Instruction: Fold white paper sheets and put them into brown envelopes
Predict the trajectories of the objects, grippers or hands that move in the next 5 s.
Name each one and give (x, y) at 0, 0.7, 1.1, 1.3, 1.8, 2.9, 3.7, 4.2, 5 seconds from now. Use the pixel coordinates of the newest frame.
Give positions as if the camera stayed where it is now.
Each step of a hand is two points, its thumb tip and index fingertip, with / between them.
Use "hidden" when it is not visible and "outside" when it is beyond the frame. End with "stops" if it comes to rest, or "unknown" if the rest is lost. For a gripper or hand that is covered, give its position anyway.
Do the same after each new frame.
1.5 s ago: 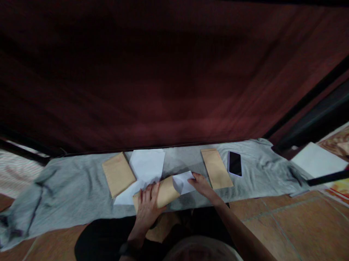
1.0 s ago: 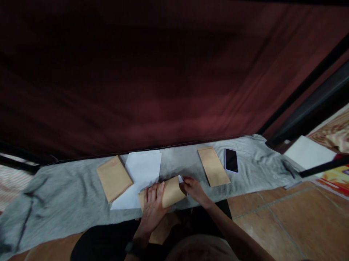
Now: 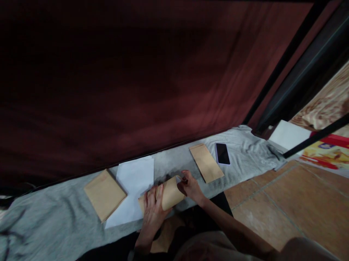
brown envelope: (163, 196) (165, 180) (165, 181) (166, 179) (175, 174) stops
left hand: (166, 204)/(161, 186) (173, 198)/(174, 197) (182, 195)/(181, 195) (183, 195)/(181, 195) (175, 188)/(173, 185) (177, 182)/(177, 171) (182, 185)/(183, 175) (184, 197)/(184, 184) (178, 196)/(180, 188)
right hand: (183, 184)/(180, 175) (183, 179)/(183, 180) (182, 181)/(182, 181) (182, 182)/(182, 181) (190, 183)/(190, 180) (188, 190)/(183, 183) (189, 188)/(183, 185) (176, 167)/(173, 161) (188, 194)/(182, 184)

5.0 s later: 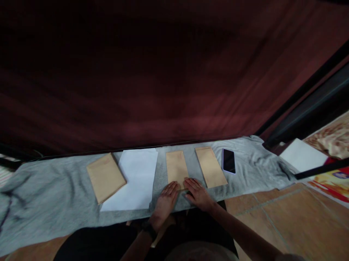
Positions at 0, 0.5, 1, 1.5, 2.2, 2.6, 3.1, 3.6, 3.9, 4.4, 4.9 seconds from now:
brown envelope: (177, 169) (177, 168) (177, 170) (178, 168) (183, 169) (183, 170) (183, 173) (182, 169) (183, 170) (193, 161) (208, 168)
left hand: (177, 194)/(180, 186) (173, 190)/(177, 185) (172, 187)/(170, 182) unknown

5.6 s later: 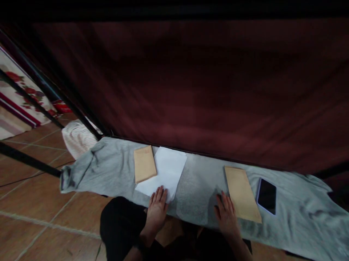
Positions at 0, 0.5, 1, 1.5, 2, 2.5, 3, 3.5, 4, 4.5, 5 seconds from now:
white paper sheet: (165, 173) (194, 186) (199, 185) (199, 183) (199, 184) (199, 183) (199, 183) (200, 183) (201, 183) (201, 185) (201, 193)
left hand: (166, 200)/(167, 190) (203, 218)/(207, 208) (192, 209)/(192, 196) (197, 199)/(199, 189) (196, 185)/(195, 175) (196, 187)/(195, 175) (196, 186)/(195, 175) (196, 212)/(199, 198) (183, 211)/(189, 201) (178, 208)/(188, 203) (183, 212)/(187, 203)
right hand: (217, 208)/(217, 196) (210, 198)/(205, 195) unknown

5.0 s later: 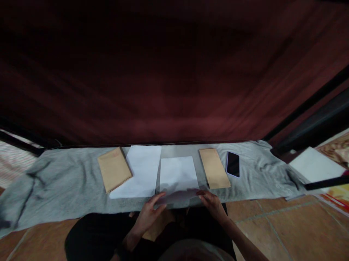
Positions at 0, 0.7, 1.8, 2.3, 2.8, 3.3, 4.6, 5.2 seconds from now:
white paper sheet: (178, 181) (179, 169) stops
left hand: (164, 204)/(167, 195) (164, 176)/(160, 168) (168, 175)/(169, 165) (175, 176)/(177, 165) (173, 173)/(171, 163) (179, 167)/(175, 159) (172, 171)/(167, 163) (178, 190)/(179, 178)
right hand: (201, 197)/(197, 197) (197, 175)/(195, 170) (180, 177)/(178, 168) (179, 168)/(176, 162) (187, 167)/(189, 159) (188, 168)/(190, 160) (191, 175)/(192, 165) (183, 183)/(181, 173)

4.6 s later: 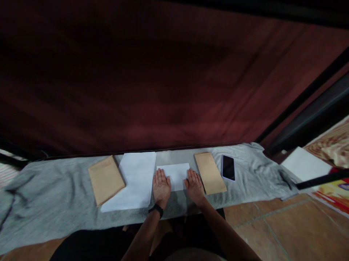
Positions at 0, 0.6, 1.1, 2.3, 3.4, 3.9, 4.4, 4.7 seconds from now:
left hand: (168, 178)/(162, 170) (174, 198)/(175, 185) (174, 202)/(168, 187) (172, 191)/(170, 179) (170, 183)/(168, 173) (171, 179)/(171, 169) (170, 176)/(168, 167) (170, 181)/(166, 172)
right hand: (187, 181)/(188, 171) (179, 190)/(177, 179) (183, 196)/(183, 183) (180, 187)/(179, 178) (180, 181)/(179, 172) (180, 176)/(180, 168) (181, 173)/(181, 165) (189, 176)/(190, 168)

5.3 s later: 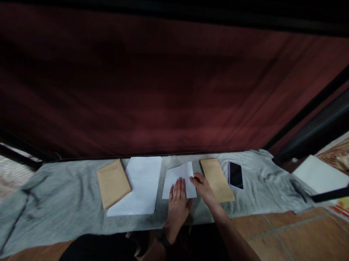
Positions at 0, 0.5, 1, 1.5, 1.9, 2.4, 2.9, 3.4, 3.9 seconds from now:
left hand: (188, 197)/(183, 181) (171, 187)/(176, 187) (180, 203)/(181, 198) (180, 206)/(182, 194) (180, 207)/(182, 194) (180, 206)/(181, 193) (176, 205)/(178, 191) (174, 197)/(175, 184) (173, 189)/(172, 177)
right hand: (190, 178)/(189, 181) (195, 185)/(191, 185) (194, 186)/(192, 184) (194, 199)/(193, 188) (193, 199)/(191, 189) (193, 200)/(191, 189) (184, 206)/(185, 192) (186, 194)/(187, 183) (185, 188)/(188, 178)

